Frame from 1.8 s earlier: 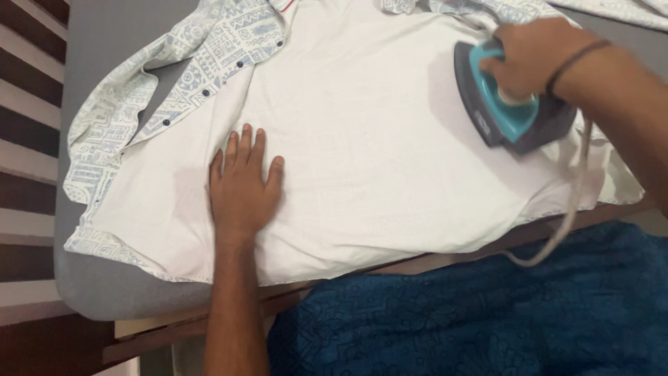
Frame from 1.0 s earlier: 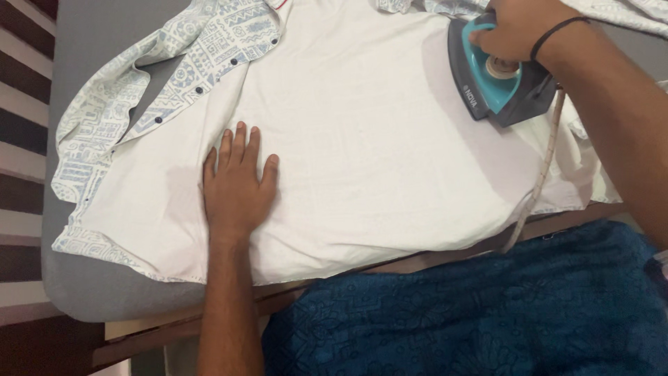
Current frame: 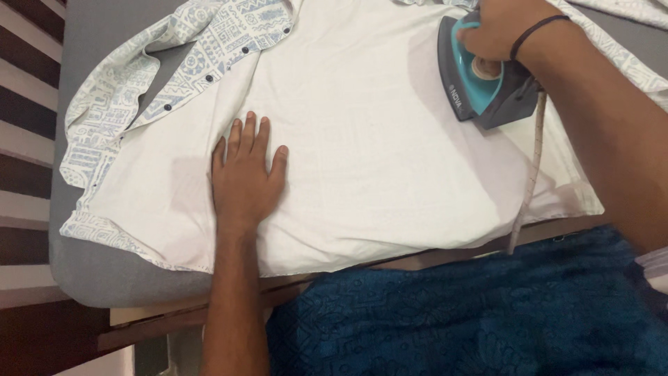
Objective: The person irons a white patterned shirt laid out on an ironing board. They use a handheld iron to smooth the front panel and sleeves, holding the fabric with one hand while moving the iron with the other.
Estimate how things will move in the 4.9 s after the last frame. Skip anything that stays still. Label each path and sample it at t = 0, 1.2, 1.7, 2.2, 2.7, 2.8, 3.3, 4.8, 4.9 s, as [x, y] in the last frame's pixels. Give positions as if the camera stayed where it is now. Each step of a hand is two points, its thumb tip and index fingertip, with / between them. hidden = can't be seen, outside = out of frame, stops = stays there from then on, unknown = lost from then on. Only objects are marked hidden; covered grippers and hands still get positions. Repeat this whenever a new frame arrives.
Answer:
teal and dark grey iron: [484, 73] [467, 122] [462, 160] [428, 179] [482, 177] [455, 181] [440, 187] [443, 217] [415, 221]
right hand: [463, 42]/[487, 47] [448, 102]/[441, 70] [423, 145]/[429, 123] [395, 173]/[400, 152] [453, 172]/[449, 147] [425, 178]/[420, 155] [411, 185]/[407, 161] [410, 226]/[405, 196] [381, 234]/[381, 205]

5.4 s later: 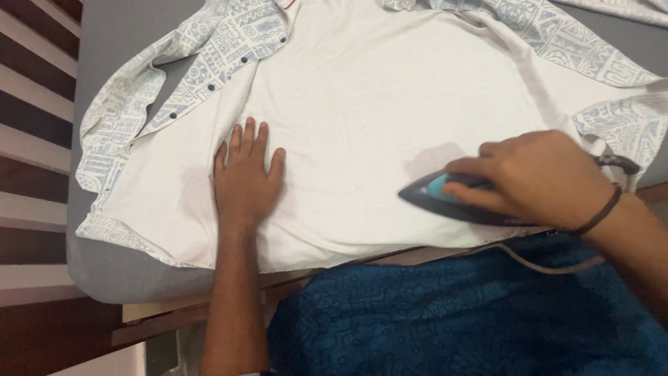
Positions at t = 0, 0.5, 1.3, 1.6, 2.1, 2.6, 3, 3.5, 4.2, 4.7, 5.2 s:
teal and dark grey iron: [477, 197] [407, 161] [461, 172] [429, 155] [396, 126] [401, 135] [384, 101] [406, 150] [380, 69] [387, 74] [438, 119]
right hand: [447, 195]/[449, 171] [370, 145]/[392, 132] [433, 160]/[419, 127] [397, 137]/[389, 113] [371, 100]/[371, 81] [376, 101]/[384, 89] [364, 65]/[375, 58] [386, 111]/[400, 105] [360, 32]/[377, 27] [374, 42]/[389, 40] [420, 79]/[438, 69]

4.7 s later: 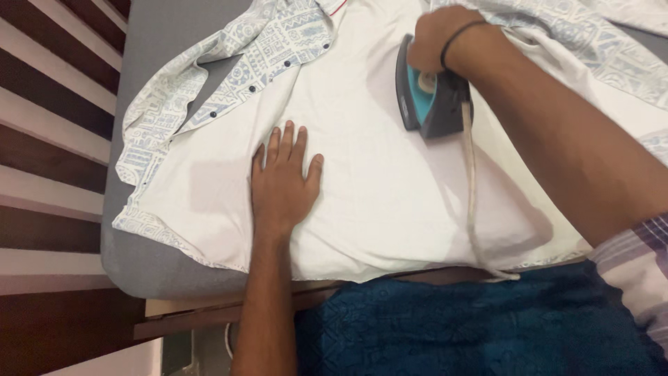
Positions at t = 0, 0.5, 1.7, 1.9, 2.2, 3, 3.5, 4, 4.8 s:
teal and dark grey iron: [430, 87] [483, 136] [553, 134] [548, 100] [540, 70] [582, 139] [555, 84] [585, 142] [538, 65]
right hand: [421, 54]/[435, 52] [468, 95]/[487, 85] [535, 94]/[542, 70] [526, 62]/[537, 46] [529, 32]/[549, 25] [562, 98]/[567, 74] [536, 49]/[549, 31] [560, 106]/[568, 75] [522, 27]/[552, 23]

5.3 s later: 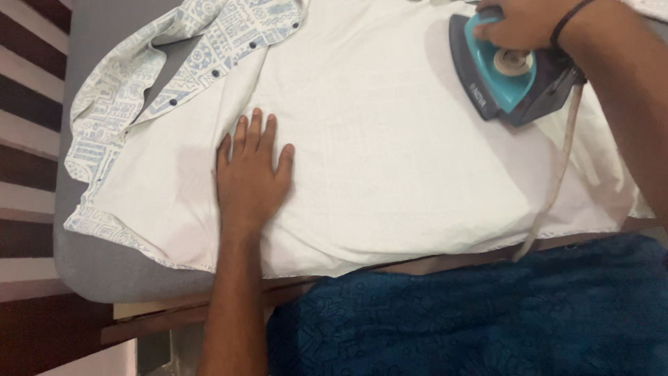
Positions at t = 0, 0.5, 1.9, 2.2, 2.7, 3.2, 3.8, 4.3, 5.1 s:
teal and dark grey iron: [508, 70] [493, 41] hidden [493, 107] [545, 164] [493, 161] [446, 178] [458, 174] [415, 196]
right hand: [481, 34]/[492, 15] [467, 16]/[488, 5] unknown

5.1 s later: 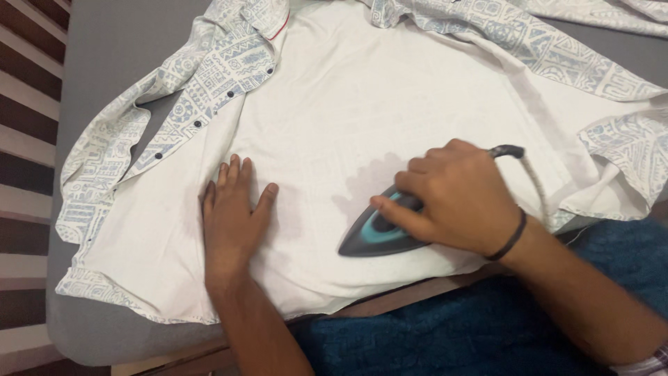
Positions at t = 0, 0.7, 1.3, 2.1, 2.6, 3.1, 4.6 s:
teal and dark grey iron: [402, 221] [407, 227] [484, 192] [402, 201] [316, 183] [364, 196] [208, 193]
left hand: [273, 188]/[244, 160] [272, 185]/[244, 159] [272, 185]/[246, 160] [255, 187]/[244, 159] [226, 193]/[219, 165] [220, 246]/[196, 234] [229, 250]/[226, 236]
right hand: [382, 206]/[417, 196] [388, 212]/[418, 200] [466, 175]/[495, 163] [377, 180]/[416, 169] [280, 156]/[330, 153] [345, 202]/[375, 166] [171, 190]/[199, 161]

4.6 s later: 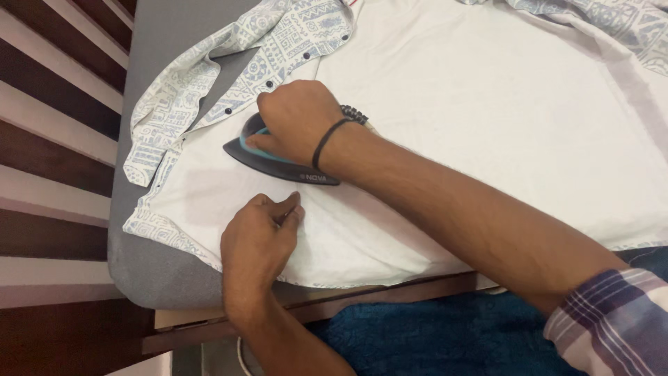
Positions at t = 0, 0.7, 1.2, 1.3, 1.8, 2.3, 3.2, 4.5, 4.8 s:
teal and dark grey iron: [284, 153] [294, 126] [344, 125] [340, 120] [330, 105] [343, 97] [368, 85] [351, 119] [401, 127]
left hand: [300, 210]/[294, 197] [284, 183]/[258, 156] [282, 187]/[254, 161] [286, 185]/[259, 159] [286, 184]/[259, 158] [285, 186]/[259, 159] [282, 186]/[257, 161] [255, 182]/[231, 161] [247, 181]/[223, 162]
right hand: [252, 144]/[280, 120] [263, 113]/[294, 88] [321, 108]/[350, 84] [315, 105]/[346, 80] [303, 88]/[332, 64] [317, 77]/[350, 57] [345, 68]/[374, 44] [327, 115]/[354, 85] [381, 124]/[409, 96]

